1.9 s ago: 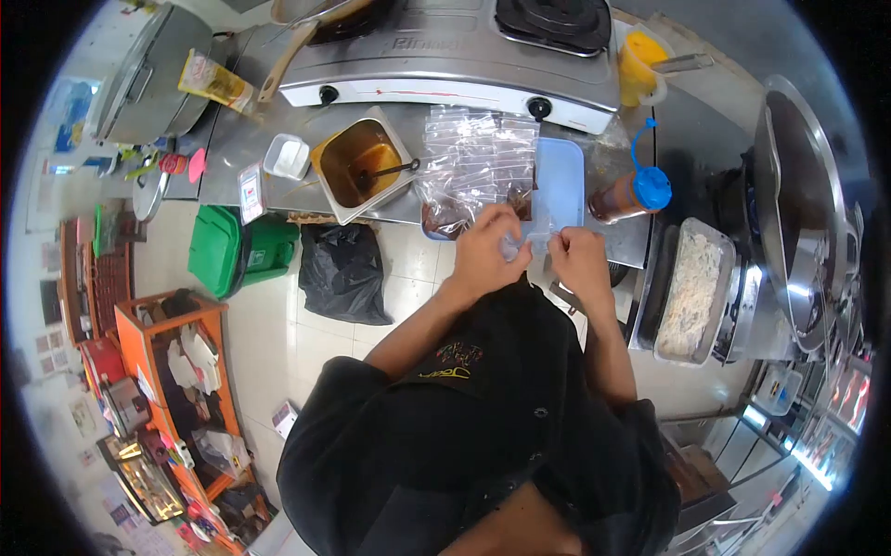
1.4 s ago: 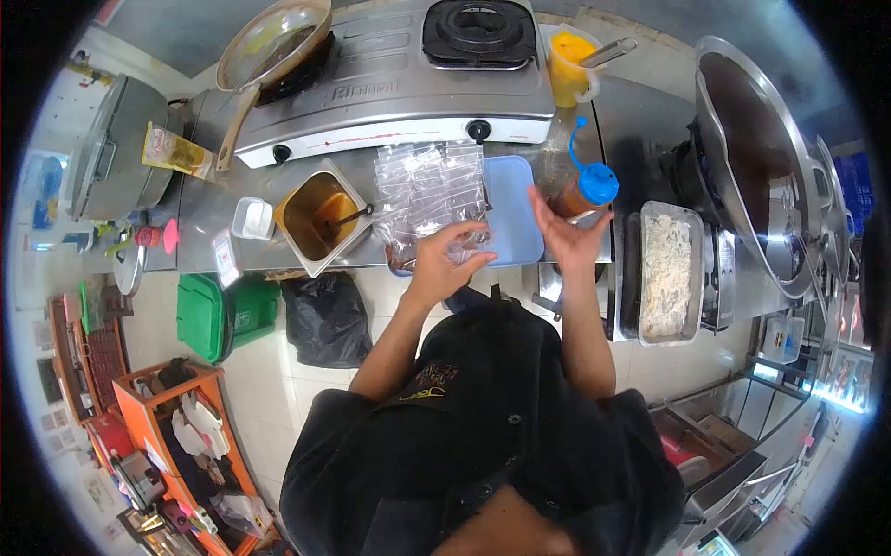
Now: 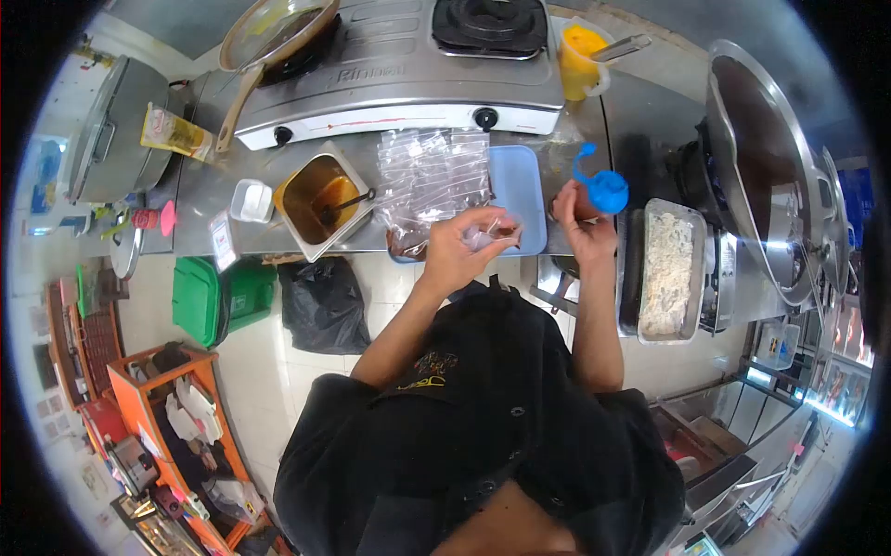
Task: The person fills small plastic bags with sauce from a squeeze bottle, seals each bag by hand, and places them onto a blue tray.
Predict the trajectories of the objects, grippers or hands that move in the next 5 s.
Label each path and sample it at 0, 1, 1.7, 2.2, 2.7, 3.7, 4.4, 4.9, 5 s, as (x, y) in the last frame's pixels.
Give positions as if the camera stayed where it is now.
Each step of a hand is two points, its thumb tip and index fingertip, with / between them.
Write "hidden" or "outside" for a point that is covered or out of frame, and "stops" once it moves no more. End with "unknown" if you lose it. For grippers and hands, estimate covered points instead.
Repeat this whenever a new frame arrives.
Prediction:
small clear zip bag: (498, 232) (498, 218) (475, 222) (480, 230) (476, 219) (476, 219) (476, 219) (476, 219) hidden
left hand: (512, 238)/(502, 210) (476, 212)/(477, 210) (447, 211)/(448, 214) (436, 243)/(454, 244) (480, 295)/(493, 291) (511, 264)/(509, 264) (495, 268)/(490, 265) (510, 286)/(518, 236) (507, 264)/(507, 228)
right hand: (598, 197)/(578, 183) (504, 211)/(516, 175) (467, 211)/(474, 192) (472, 210)/(474, 205) (486, 235)/(487, 221) (519, 234)/(533, 227) (523, 260)/(533, 264) (515, 256)/(524, 264) (545, 235)/(526, 242)

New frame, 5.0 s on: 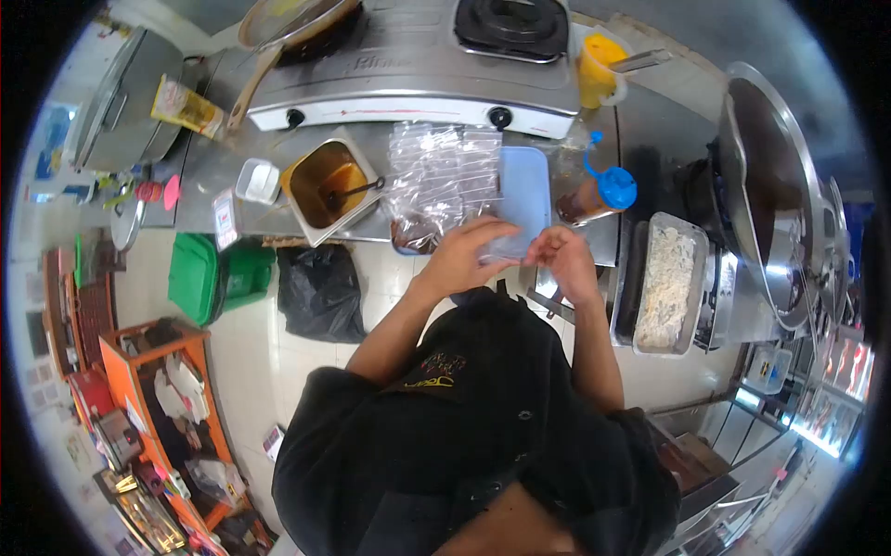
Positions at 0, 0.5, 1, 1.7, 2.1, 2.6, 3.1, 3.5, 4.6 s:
sauce squeeze bottle with blue cap: (599, 195) (604, 201) (629, 209) (609, 197) stops
small clear zip bag: (505, 249) (517, 236) (521, 238) (515, 234) (522, 227) (531, 227) (488, 237) (482, 216) (485, 217)
left hand: (511, 263)/(514, 228) (529, 246)/(522, 213) (531, 243)/(524, 214) (523, 238)/(513, 209) (512, 224)/(507, 210) (516, 219)/(512, 217) (478, 238)/(479, 228) (462, 255)/(469, 236) (496, 279)/(491, 278)
right hand: (551, 238)/(530, 244) (630, 193)/(610, 172) (621, 195)/(659, 188) (600, 223)/(574, 207) (540, 223)/(545, 208) (525, 217)/(541, 177) (499, 233)/(501, 223) (490, 201)/(493, 194) (504, 277)/(513, 279)

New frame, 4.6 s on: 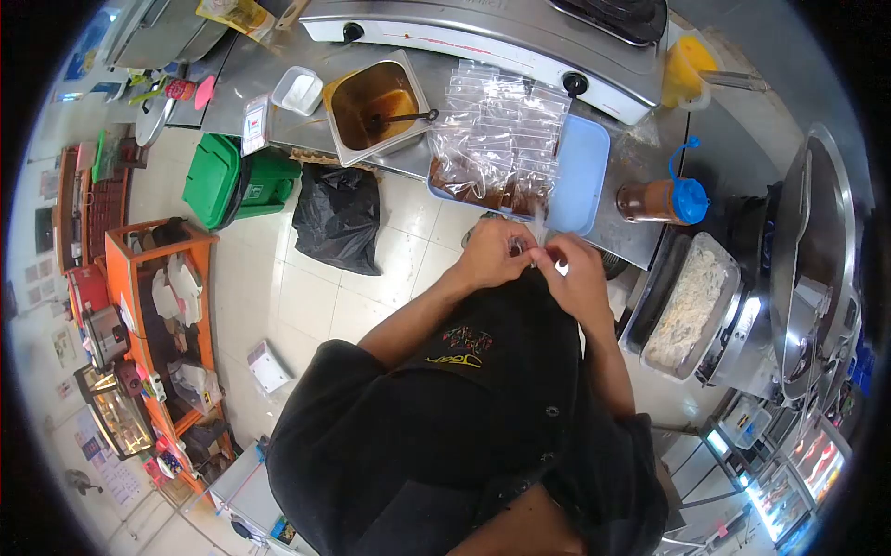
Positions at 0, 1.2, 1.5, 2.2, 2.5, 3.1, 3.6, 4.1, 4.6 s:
sauce squeeze bottle with blue cap: (663, 200) (663, 200) (670, 191) (687, 221) (646, 215) (676, 204) stops
small clear zip bag: (532, 188) (532, 188) (532, 188) (532, 188) (532, 188) (532, 188) (537, 168) (533, 175) (533, 175)
small clear zip bag: (537, 232) (554, 231) (566, 216) (566, 222) (574, 224) (497, 224) (489, 213) (524, 226) (563, 231)
left hand: (532, 248)/(526, 245) (560, 255)/(572, 217) (584, 249)/(587, 198) (590, 238)/(586, 200) (588, 242)/(582, 211) (511, 236)/(511, 214) (501, 223)/(499, 196) (521, 219)/(523, 204) (546, 222)/(548, 220)
right hand: (542, 248)/(551, 253) (599, 234)/(584, 230) (687, 202)/(655, 170) (671, 202)/(720, 206) (684, 215)/(663, 193) (579, 195)/(587, 188) (525, 159)/(553, 155) (535, 228)/(538, 217) (579, 233)/(600, 200)

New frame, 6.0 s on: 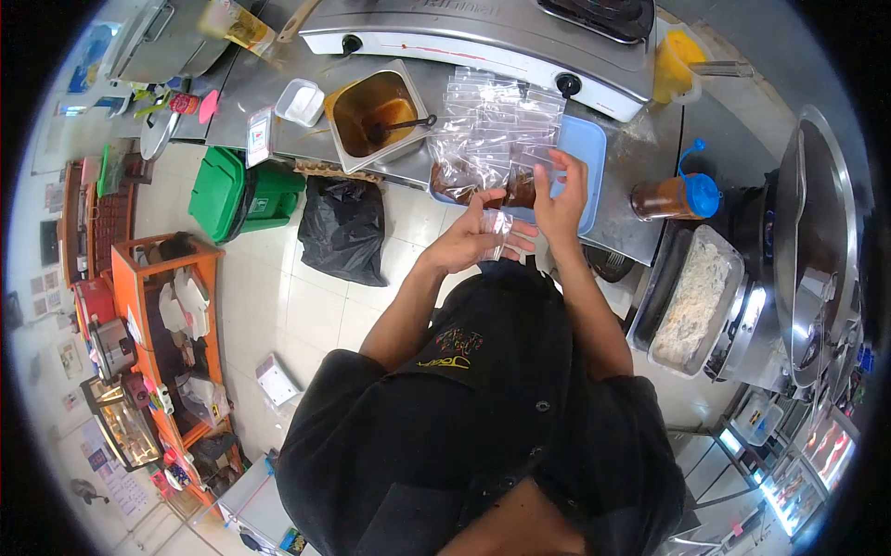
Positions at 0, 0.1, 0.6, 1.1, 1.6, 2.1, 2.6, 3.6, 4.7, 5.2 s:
sauce squeeze bottle with blue cap: (674, 197) (674, 197) (674, 197) (674, 197) (674, 197) (674, 197) (673, 222) (636, 207) (673, 203) (673, 203)
small clear zip bag: (494, 229) (505, 228) (538, 240) (541, 252) (568, 247) (571, 229) (579, 234) (578, 248) (586, 227) (573, 231)
left hand: (505, 233)/(510, 189) (512, 234)/(513, 189) (528, 243)/(528, 238) (535, 256)/(529, 257) (553, 251)/(546, 244) (580, 244)/(587, 208) (590, 248)/(590, 211) (607, 257)/(593, 233) (567, 210)/(569, 205) (561, 220)/(562, 219)
right hand: (543, 158)/(554, 150) (517, 195)/(525, 180) (546, 239)/(554, 234) (540, 249)/(550, 256) (579, 249)/(585, 254) (688, 198)/(659, 174) (689, 215)/(691, 201) (674, 207)/(648, 188) (609, 223)/(630, 193) (572, 224)/(595, 178)

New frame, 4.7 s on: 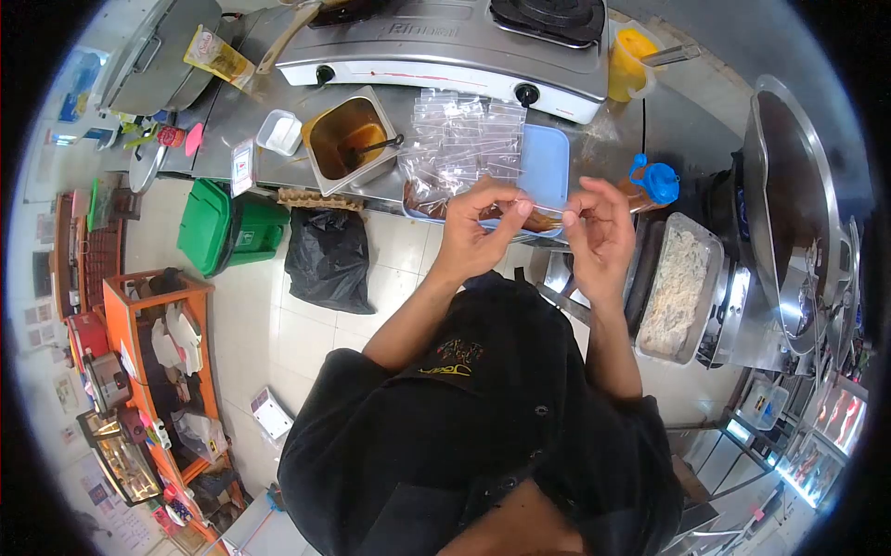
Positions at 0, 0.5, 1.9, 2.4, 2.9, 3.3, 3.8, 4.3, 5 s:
small clear zip bag: (544, 217) (535, 225) (520, 184) hidden hidden hidden hidden hidden hidden
printed packet of zip bags: (242, 167) (242, 167) (243, 157) (231, 139) (289, 138) (293, 146) (233, 148) (240, 162) (240, 162)
stack of empty clear zip bags: hidden hidden hidden hidden hidden (288, 103) (325, 58) (416, 82) (522, 230)
left hand: (525, 203)/(527, 199) (524, 217)/(524, 215) (255, 154)/(226, 169) (244, 137)/(203, 135) (301, 149)/(264, 116) (295, 154)/(260, 123) (245, 145)/(219, 157) (398, 95)/(411, 89) (476, 225)/(510, 189)
right hand: (566, 210)/(582, 179) (533, 218)/(551, 172) (513, 175)/(522, 170) (317, 91)/(313, 79) (287, 112)/(285, 105) (292, 98)/(303, 96) (352, 35)/(344, 36) (435, 81)/(429, 76) (543, 227)/(548, 210)

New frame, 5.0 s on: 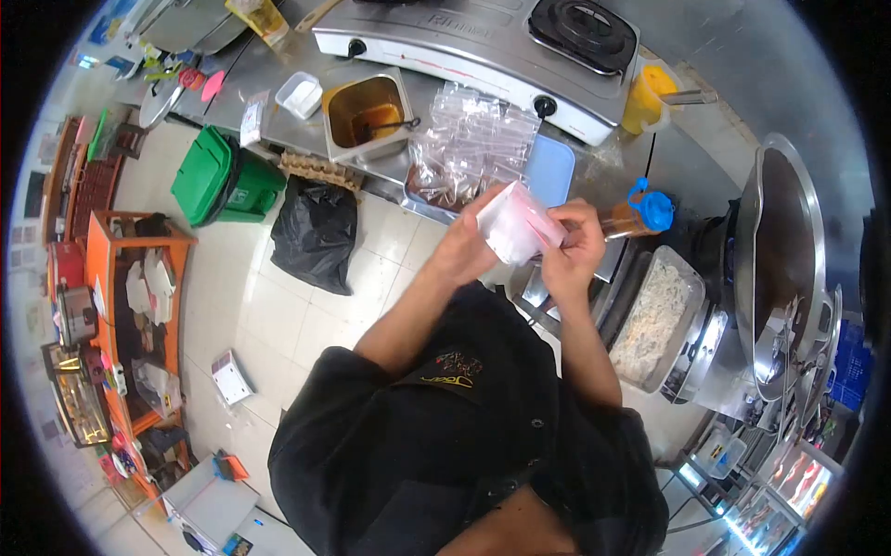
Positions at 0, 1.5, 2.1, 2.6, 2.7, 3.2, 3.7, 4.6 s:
stack of empty clear zip bags: (519, 224) (507, 207) (500, 190) (503, 201) (497, 205) (507, 247) (521, 241) (506, 191)
small clear zip bag: hidden hidden (544, 177) (542, 201) (521, 203) (527, 246) (540, 232) (525, 190)
left hand: (478, 208)/(515, 184) (511, 185)/(533, 208) (497, 151)/(511, 160) (531, 208)/(526, 210) (522, 212)/(517, 212) (521, 258)/(524, 258) (534, 239)/(525, 234) (532, 210)/(538, 172)
right hand: (539, 226)/(547, 211) (511, 223)/(506, 210) (543, 183)/(543, 184) (570, 183)/(562, 183) (572, 191)/(576, 195) (529, 255)/(529, 266) (547, 239)/(553, 251) (648, 222)/(640, 204)

